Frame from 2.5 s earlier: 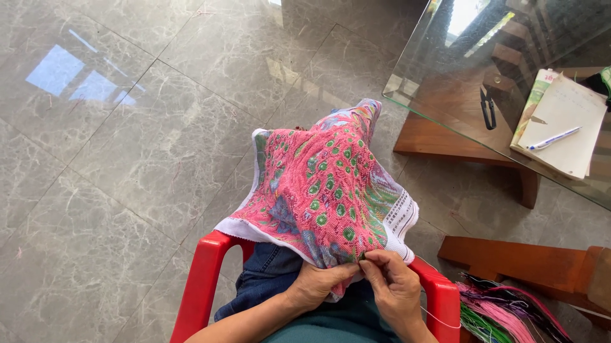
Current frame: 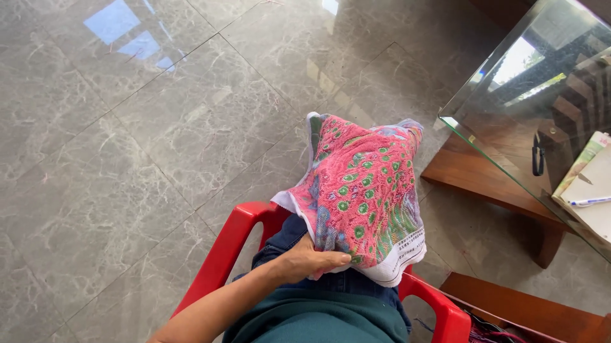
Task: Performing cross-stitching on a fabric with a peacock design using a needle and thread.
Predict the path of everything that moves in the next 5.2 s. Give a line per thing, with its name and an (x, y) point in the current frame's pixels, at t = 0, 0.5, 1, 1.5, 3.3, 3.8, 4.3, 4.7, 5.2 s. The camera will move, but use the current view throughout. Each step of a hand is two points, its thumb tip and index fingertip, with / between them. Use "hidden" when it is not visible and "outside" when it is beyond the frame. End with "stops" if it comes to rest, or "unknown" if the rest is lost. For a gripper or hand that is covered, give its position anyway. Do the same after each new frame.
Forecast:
needle with pink thread: hidden (350, 254) (353, 253) (353, 253) hidden hidden hidden (354, 250) (380, 253)
left hand: (349, 260)/(345, 239) (346, 254)/(349, 228) (345, 252)/(349, 227) (346, 253)/(348, 229) (351, 267)/(344, 233) (346, 263)/(348, 215) (346, 255)/(343, 213) (344, 252)/(342, 214) (346, 251)/(341, 230)
right hand: (568, 295)/(558, 269) (363, 260)/(357, 250) (364, 257)/(358, 246) (366, 256)/(357, 247) (397, 332)/(392, 334) unknown

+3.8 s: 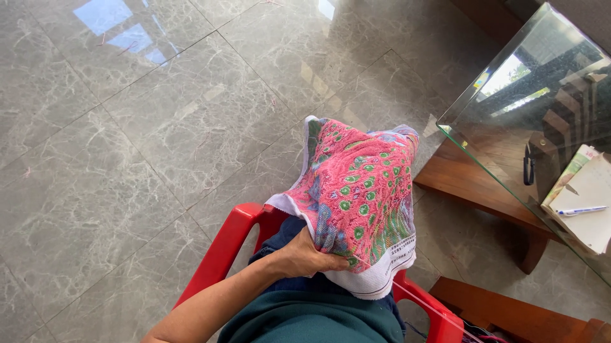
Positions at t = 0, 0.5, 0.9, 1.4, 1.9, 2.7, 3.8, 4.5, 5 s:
needle with pink thread: hidden hidden (355, 252) (382, 255) (394, 262) (390, 255) (388, 253) stops
left hand: (349, 264)/(350, 218) (348, 257)/(344, 216) (347, 254)/(344, 217) (348, 253)/(342, 233) (379, 259)/(372, 258) (380, 259)/(379, 244) (378, 247)/(380, 244) (379, 255)/(377, 250) (373, 250)/(375, 242)

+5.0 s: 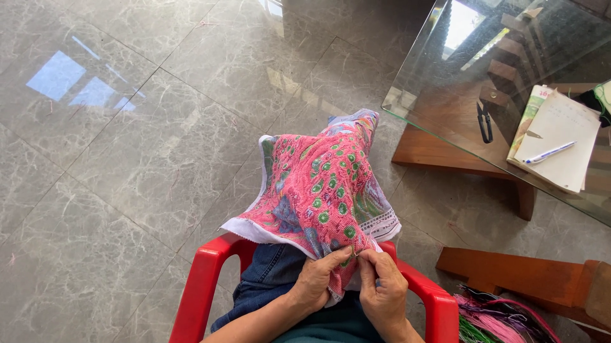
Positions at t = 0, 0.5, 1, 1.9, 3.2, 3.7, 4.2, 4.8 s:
needle with pink thread: (356, 254) (354, 253) (351, 254) (352, 253) (359, 239) hidden hidden (362, 243)
left hand: (349, 251)/(350, 242) (349, 249)/(349, 243) (347, 248)/(344, 248) (348, 248)/(342, 234) (345, 265)/(337, 273) (320, 261)/(298, 275) (337, 254)/(340, 248) (337, 251)/(336, 233)
right hand: (361, 260)/(360, 255) (360, 259)/(359, 254) (358, 258)/(356, 255) (357, 257)/(356, 257) (379, 216)/(379, 220) unknown

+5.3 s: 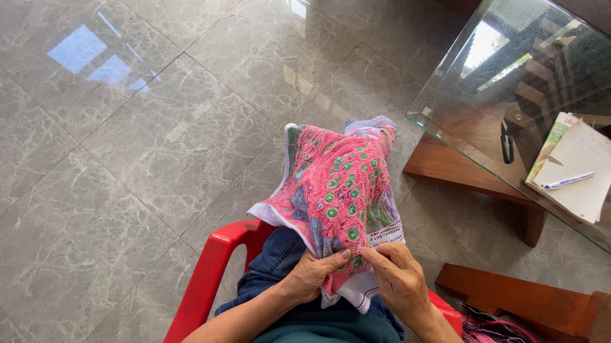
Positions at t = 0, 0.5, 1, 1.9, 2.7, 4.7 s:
left hand: (351, 252)/(351, 233) (350, 252)/(349, 232) (354, 255)/(355, 239) (357, 266)/(355, 236) stops
right hand: (372, 259)/(364, 247) (371, 253)/(359, 250) (367, 249)/(356, 248) (367, 261)/(360, 246) (373, 252)/(366, 249) (487, 280)/(472, 288)

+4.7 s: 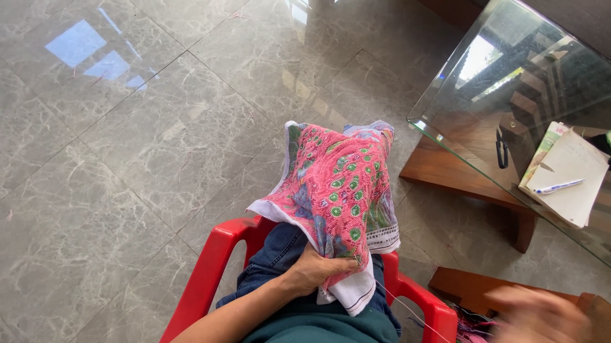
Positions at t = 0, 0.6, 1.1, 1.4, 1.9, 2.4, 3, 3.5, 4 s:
needle with pink thread: hidden (377, 251) (376, 250) (376, 250) (376, 250) (371, 250) (365, 251) (359, 247) (353, 239)
left hand: (358, 262)/(350, 235) (378, 255)/(370, 244) (378, 256)/(368, 236) (376, 257)/(364, 232) (371, 254)/(366, 237) (363, 244)/(364, 241) (357, 247)/(356, 246) (357, 246)/(359, 243) (351, 253)/(352, 227)
right hand: (482, 277)/(468, 284) (381, 259)/(383, 248) (385, 259)/(381, 249) (386, 259)/(379, 250) (381, 255)/(379, 249) (376, 256)/(375, 250) (369, 256)/(369, 252) (362, 251)/(369, 248) (349, 257)/(356, 231)

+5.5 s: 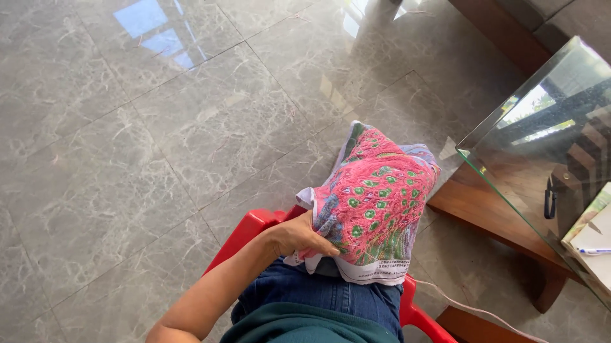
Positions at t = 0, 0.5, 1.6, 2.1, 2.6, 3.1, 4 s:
needle with pink thread: hidden (349, 250) (351, 249) (351, 251) (353, 250) (353, 249) (352, 263)
left hand: (336, 255)/(345, 217) (340, 252)/(348, 234) (344, 252)/(352, 234) (345, 256)/(355, 234) (348, 255)/(354, 242) (349, 253)/(352, 243) (352, 273)/(357, 252)
right hand: (581, 296)/(583, 295) (353, 252)/(354, 248) (364, 255)/(355, 246) (362, 256)/(354, 248) (360, 252)/(354, 253) (357, 250)/(354, 254) (360, 270)/(355, 259)

